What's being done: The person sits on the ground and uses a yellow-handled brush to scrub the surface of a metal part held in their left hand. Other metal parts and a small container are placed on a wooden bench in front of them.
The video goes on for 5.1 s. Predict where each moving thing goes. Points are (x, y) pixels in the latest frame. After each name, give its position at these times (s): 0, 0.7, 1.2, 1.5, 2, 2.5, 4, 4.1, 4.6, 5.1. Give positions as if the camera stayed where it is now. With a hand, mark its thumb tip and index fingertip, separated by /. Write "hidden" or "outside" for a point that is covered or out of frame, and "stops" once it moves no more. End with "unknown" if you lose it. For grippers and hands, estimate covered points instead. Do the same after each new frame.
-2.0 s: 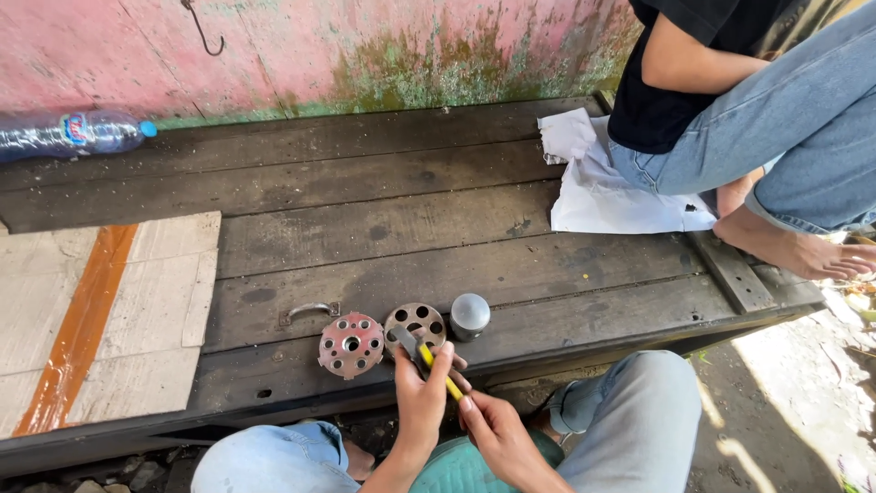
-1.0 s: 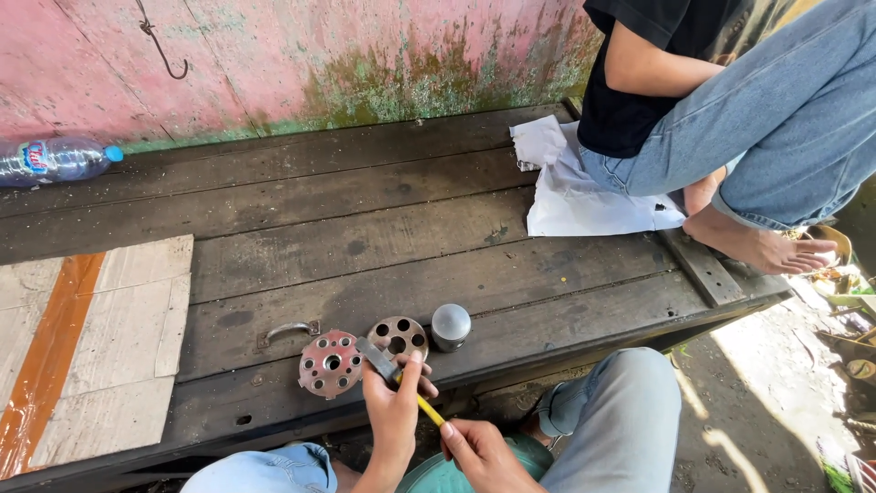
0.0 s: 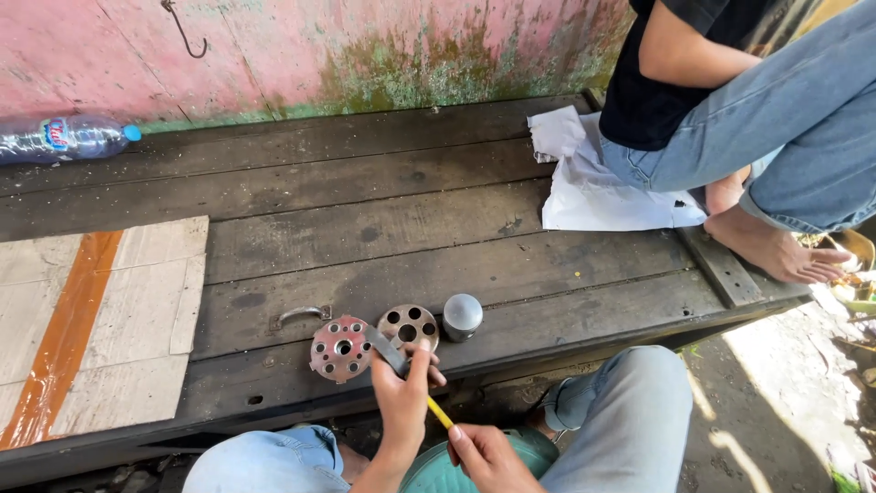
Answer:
yellow-handled brush: (439, 414) (430, 410) (437, 403) (434, 402) (432, 403) (431, 414) (435, 407) (435, 410) (437, 405) (440, 396)
left hand: (424, 343)/(405, 334) (410, 343)/(388, 336) (423, 350)/(399, 337) (422, 348)/(399, 338) (422, 347)/(400, 340) (409, 343)/(387, 336) (415, 347)/(390, 338) (411, 346)/(387, 338) (422, 347)/(401, 340) (417, 349)/(405, 338)
right hand: (449, 428)/(459, 464) (439, 422)/(449, 459) (444, 416)/(454, 452) (442, 415)/(452, 451) (438, 412)/(447, 446) (437, 423)/(449, 462) (443, 419)/(454, 455) (443, 422)/(455, 460) (444, 416)/(455, 451) (450, 409)/(458, 448)

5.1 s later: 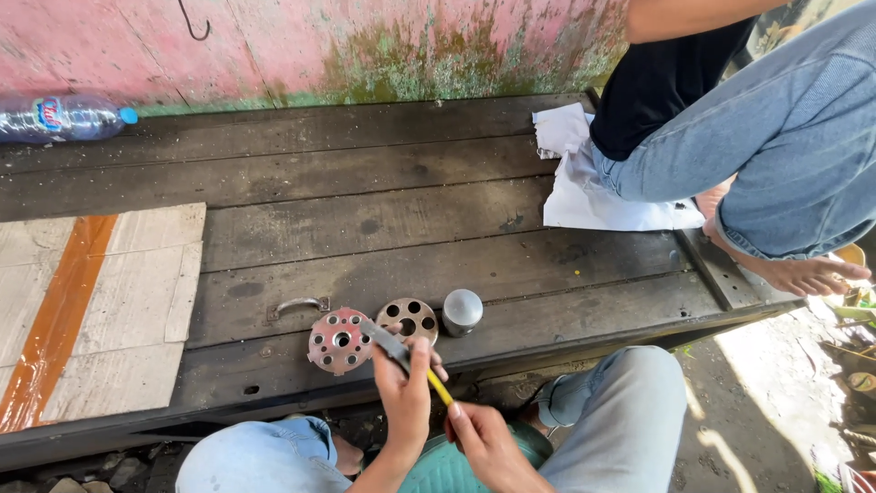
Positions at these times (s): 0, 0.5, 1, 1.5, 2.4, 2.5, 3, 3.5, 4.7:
curved metal brake shoe: (393, 348) (383, 342) (406, 346) (394, 341) (418, 342) (421, 343) (417, 342) (418, 344) (410, 343)
left hand: (419, 342)/(408, 332) (383, 344)/(405, 337) (412, 352)/(434, 359) (401, 348)/(417, 340) (435, 354)/(449, 357) (443, 355)/(460, 358) (436, 354)/(443, 353) (437, 354)/(441, 356) (423, 349)/(434, 351)
right hand: (450, 404)/(457, 442) (446, 414)/(456, 456) (451, 399)/(459, 438) (449, 413)/(456, 449) (465, 402)/(473, 441) (464, 399)/(475, 434) (467, 407)/(470, 446) (467, 409)/(474, 445) (461, 408)/(465, 446)

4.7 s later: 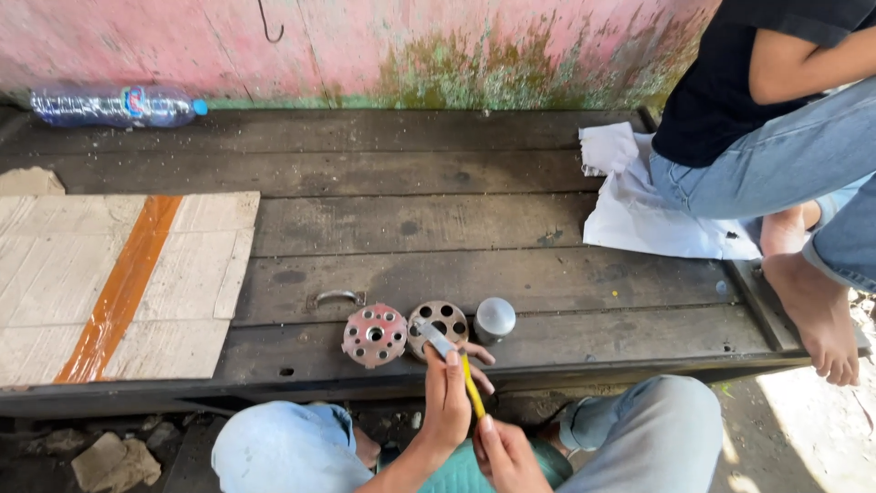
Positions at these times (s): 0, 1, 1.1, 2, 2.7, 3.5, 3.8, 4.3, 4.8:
curved metal brake shoe: (441, 344) (436, 347) (426, 339) (426, 332) (440, 333) (448, 342) (450, 346) (449, 342) (444, 334)
left hand: (453, 351)/(463, 355) (445, 350)/(459, 356) (439, 345)/(450, 342) (430, 342)/(454, 340) (426, 332)/(468, 350) (429, 328)/(475, 355) (434, 332)/(476, 361) (433, 330)/(475, 359) (426, 328)/(468, 353)

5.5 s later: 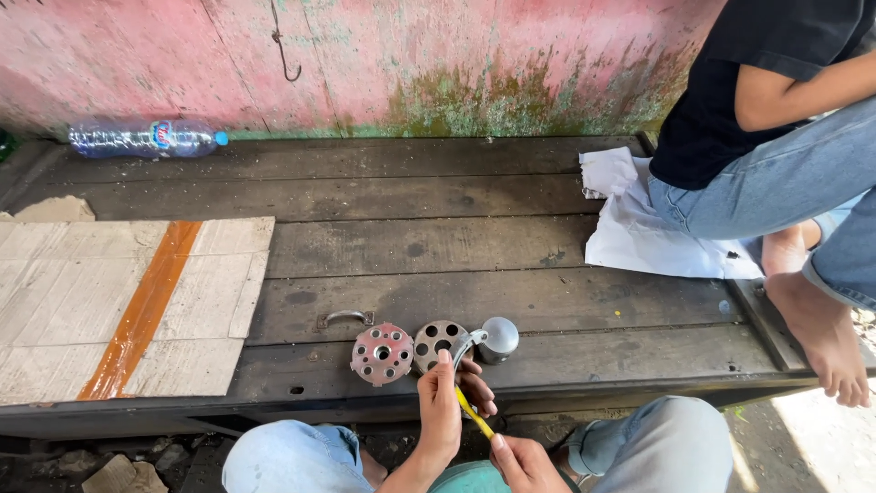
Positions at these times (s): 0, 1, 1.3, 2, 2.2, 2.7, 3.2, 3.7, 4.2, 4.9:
yellow-handled brush: (478, 420) (478, 422) (477, 426) (480, 426) (480, 431) (479, 424) (492, 430) (479, 397) (486, 391) (484, 409)
curved metal brake shoe: (457, 357) (459, 357) (448, 353) (456, 360) (451, 364) (453, 361) (450, 368) (461, 376) (469, 376) (465, 367)
right hand: (490, 432)/(504, 469) (491, 437)/(501, 478) (494, 441)/(509, 482) (499, 441)/(513, 478) (496, 444)/(512, 481) (494, 436)/(511, 470) (511, 443)/(532, 476) (495, 420)/(500, 463) (498, 410)/(502, 454) (497, 429)/(503, 476)

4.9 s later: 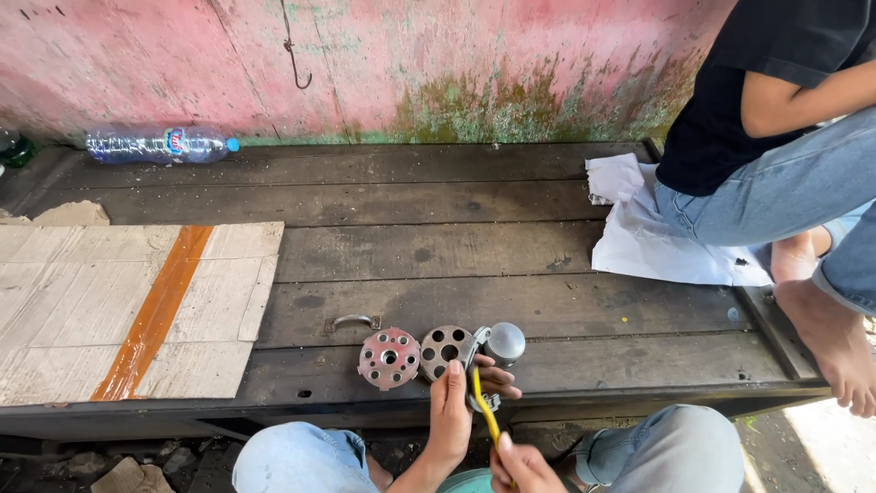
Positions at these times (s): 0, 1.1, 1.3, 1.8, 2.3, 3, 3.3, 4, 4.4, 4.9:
yellow-handled brush: (487, 412) (494, 399) (492, 402) (498, 390) (495, 383) (481, 406) (480, 405) (484, 415) (490, 394) (485, 417)
curved metal brake shoe: (469, 370) (458, 378) (459, 377) (464, 372) (471, 368) (460, 358) (459, 355) (458, 356) (470, 364) (460, 357)
left hand: (454, 363)/(491, 366) (449, 347)/(496, 349) (447, 346)/(496, 347) (448, 348)/(494, 340) (455, 359)/(492, 343) (450, 365)/(481, 344) (452, 367)/(480, 342) (446, 358)/(479, 342) (460, 364)/(493, 354) (448, 361)/(482, 350)
right hand: (501, 432)/(506, 479) (518, 416)/(550, 451) (515, 420)/(545, 452) (514, 413)/(534, 454) (509, 402)/(514, 447) (492, 424)/(498, 475) (491, 423)/(497, 473) (497, 431)/(512, 475) (501, 411)/(508, 458) (498, 437)/(509, 477)

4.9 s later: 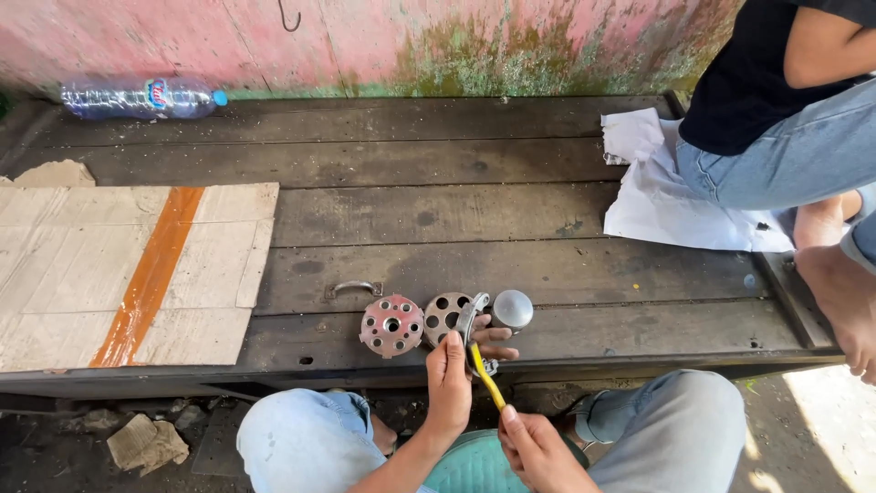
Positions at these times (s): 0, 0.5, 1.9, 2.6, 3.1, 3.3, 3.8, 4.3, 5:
yellow-handled brush: (491, 386) (492, 388) (492, 400) (495, 410) (495, 419) (501, 422) (500, 400) (497, 383) (541, 382)
curved metal brake shoe: (467, 329) (471, 330) (462, 337) (479, 343) (473, 354) (469, 350) (475, 357) (481, 333) (510, 343)
left hand: (454, 333)/(489, 321) (459, 334)/(493, 320) (448, 316)/(492, 328) (478, 322)/(500, 375) (482, 322)/(495, 378) (479, 317)/(502, 357) (475, 318)/(512, 340) (464, 335)/(496, 333) (504, 363)/(509, 336)
right hand: (504, 407)/(515, 445) (503, 408)/(513, 448) (510, 418)/(539, 444) (511, 424)/(537, 454) (516, 431)/(552, 460) (520, 435)/(553, 464) (517, 418)/(536, 455) (508, 400)/(514, 451) (566, 401)/(590, 439)

